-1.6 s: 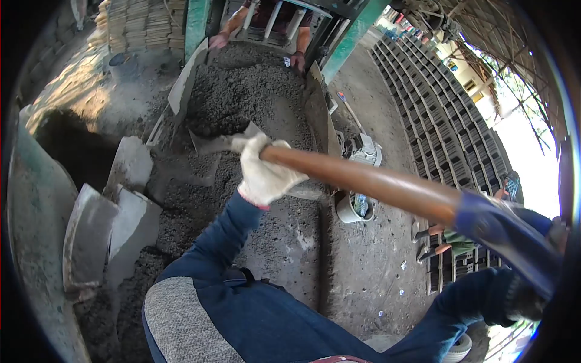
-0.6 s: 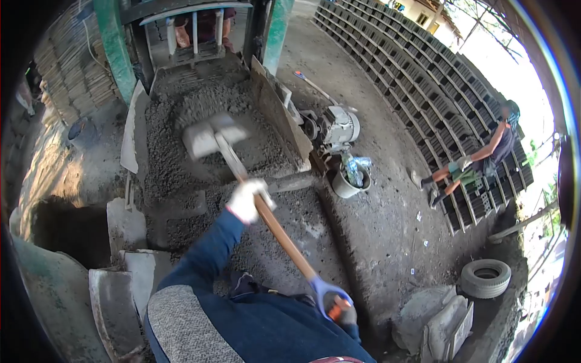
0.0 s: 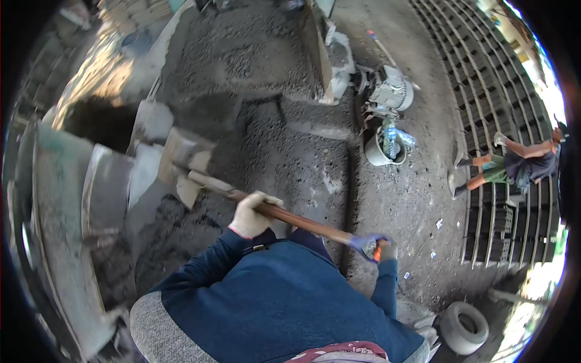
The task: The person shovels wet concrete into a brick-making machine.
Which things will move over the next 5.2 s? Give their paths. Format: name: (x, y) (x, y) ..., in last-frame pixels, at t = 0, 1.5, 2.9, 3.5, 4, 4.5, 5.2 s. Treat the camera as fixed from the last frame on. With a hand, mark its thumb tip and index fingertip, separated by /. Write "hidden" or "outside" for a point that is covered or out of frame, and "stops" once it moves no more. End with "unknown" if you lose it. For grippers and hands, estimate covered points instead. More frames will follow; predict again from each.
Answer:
shovel with wooden shaft and blue D-grip: (263, 208) (269, 335) (150, 246) (214, 321) (228, 329) (237, 313) (126, 234)
left hand: (261, 197)/(265, 200) outside (176, 337)/(183, 333) outside outside outside/(287, 362) (160, 337)/(151, 336)
right hand: (378, 239)/(378, 238) (269, 335)/(270, 336) (147, 186)/(153, 192) (205, 313)/(208, 314) (230, 329)/(232, 328) (229, 305)/(230, 303) (128, 155)/(133, 160)

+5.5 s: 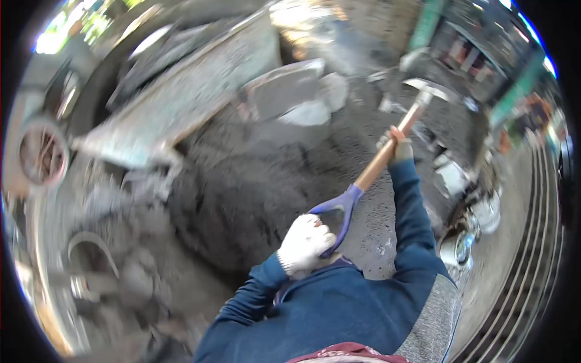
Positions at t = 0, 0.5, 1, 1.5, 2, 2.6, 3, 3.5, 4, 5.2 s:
shovel with wooden shaft and blue D-grip: (387, 152) (237, 243) (229, 237) (201, 255) (219, 295) (270, 306) (270, 282) (314, 231) (409, 97) (199, 291)
left hand: (337, 253)/(327, 245) (252, 352)/(238, 356) (253, 322)/(239, 333) (247, 315)/(239, 319) outside outside/(296, 358) (295, 351)/(301, 347) (258, 308)/(272, 310) (364, 156)/(353, 146) outside
right hand: (390, 127)/(391, 131) (238, 217)/(240, 221) (228, 217)/(232, 215) (195, 243)/(197, 241) (211, 266)/(217, 268) (269, 299)/(269, 303) (259, 273)/(261, 273) (315, 211)/(313, 213) (414, 81)/(414, 86) (199, 250)/(202, 250)

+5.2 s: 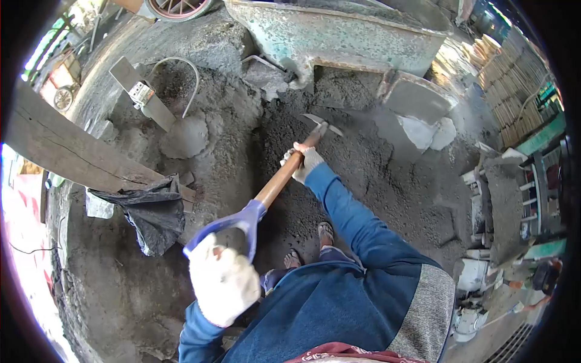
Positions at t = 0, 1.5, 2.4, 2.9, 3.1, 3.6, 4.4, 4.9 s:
shovel with wooden shaft and blue D-grip: (290, 167) (281, 187) (273, 216) (320, 253) (360, 239) (510, 168) (451, 261) (384, 266)
left hand: (250, 267)/(249, 268) (211, 270)/(227, 279) (234, 279)/(244, 284) (243, 291)/(251, 301) (273, 257)/(279, 269) (467, 136)/(465, 143) (335, 227)/(334, 229) (398, 232)/(393, 239)
right hand: (296, 146)/(297, 148) (291, 160)/(291, 168) (274, 200)/(272, 203) (323, 238)/(322, 238) (366, 226)/(366, 226) (510, 162)/(509, 164) (436, 263)/(441, 265) (393, 283)/(399, 276)

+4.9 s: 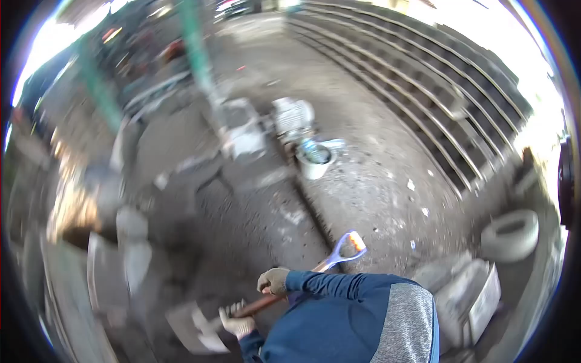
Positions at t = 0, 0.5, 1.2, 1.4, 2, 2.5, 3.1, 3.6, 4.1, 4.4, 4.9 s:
shovel with wooden shaft and blue D-grip: (259, 305) (258, 263) (225, 250) (221, 248) (221, 212) (206, 204) (163, 139) (235, 200) (188, 145) (173, 132) (161, 151)
left hand: (220, 309)/(229, 311) (258, 221)/(264, 228) (201, 239)/(207, 242) (189, 241)/(196, 244) (198, 193)/(206, 193) (194, 177)/(194, 180) (166, 126)/(166, 130) (227, 182)/(226, 184) (190, 134)/(190, 134) (174, 116)/(174, 122) (162, 149)/(189, 146)
right hand: (269, 294)/(260, 287) (311, 210)/(312, 200) (310, 231)/(315, 221) (306, 232)/(309, 222) (337, 281)/(337, 278) (304, 266)/(303, 269) (205, 189)/(208, 191) (316, 284)/(315, 283) (240, 215)/(243, 216) (239, 183)/(246, 181) (185, 12)/outside

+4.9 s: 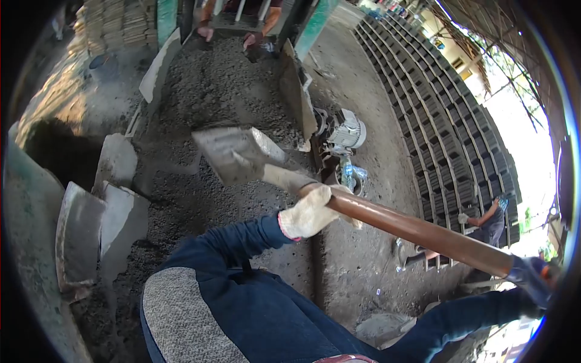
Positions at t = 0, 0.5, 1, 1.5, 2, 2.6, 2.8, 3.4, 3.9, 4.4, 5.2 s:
shovel with wooden shaft and blue D-grip: (331, 198) (239, 88) (273, 190) (206, 327) outside outside outside outside outside (249, 360) (193, 343)
left hand: (320, 183)/(354, 200) (223, 76)/(236, 85) (279, 177)/(284, 181) (175, 309)/(182, 307) outside/(121, 360) (209, 360)/(211, 358) outside outside outside outside outside
right hand: (542, 260)/(551, 251) (369, 139)/(407, 131) (357, 233)/(354, 234) (322, 276)/(306, 261) unknown

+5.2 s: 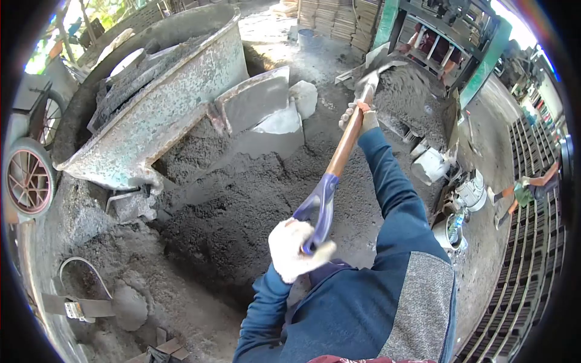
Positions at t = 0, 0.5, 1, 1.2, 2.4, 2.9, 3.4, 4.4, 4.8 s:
shovel with wooden shaft and blue D-grip: (350, 132) (283, 297) (253, 273) (263, 277) (353, 165) (288, 320) (261, 311) (318, 125) (394, 105)
left hand: (320, 243)/(306, 232) outside (252, 334)/(259, 334) (263, 340)/(273, 340) (323, 267)/(311, 265) outside (288, 362)/(295, 357) (238, 199)/(249, 208) (366, 173)/(357, 162)
right hand: (355, 102)/(352, 108) (273, 295)/(276, 297) (248, 267)/(250, 269) (257, 270)/(259, 269) (357, 134)/(357, 141) (283, 319)/(286, 321) (253, 304)/(254, 303) (323, 103)/(324, 105) (396, 90)/(395, 95)

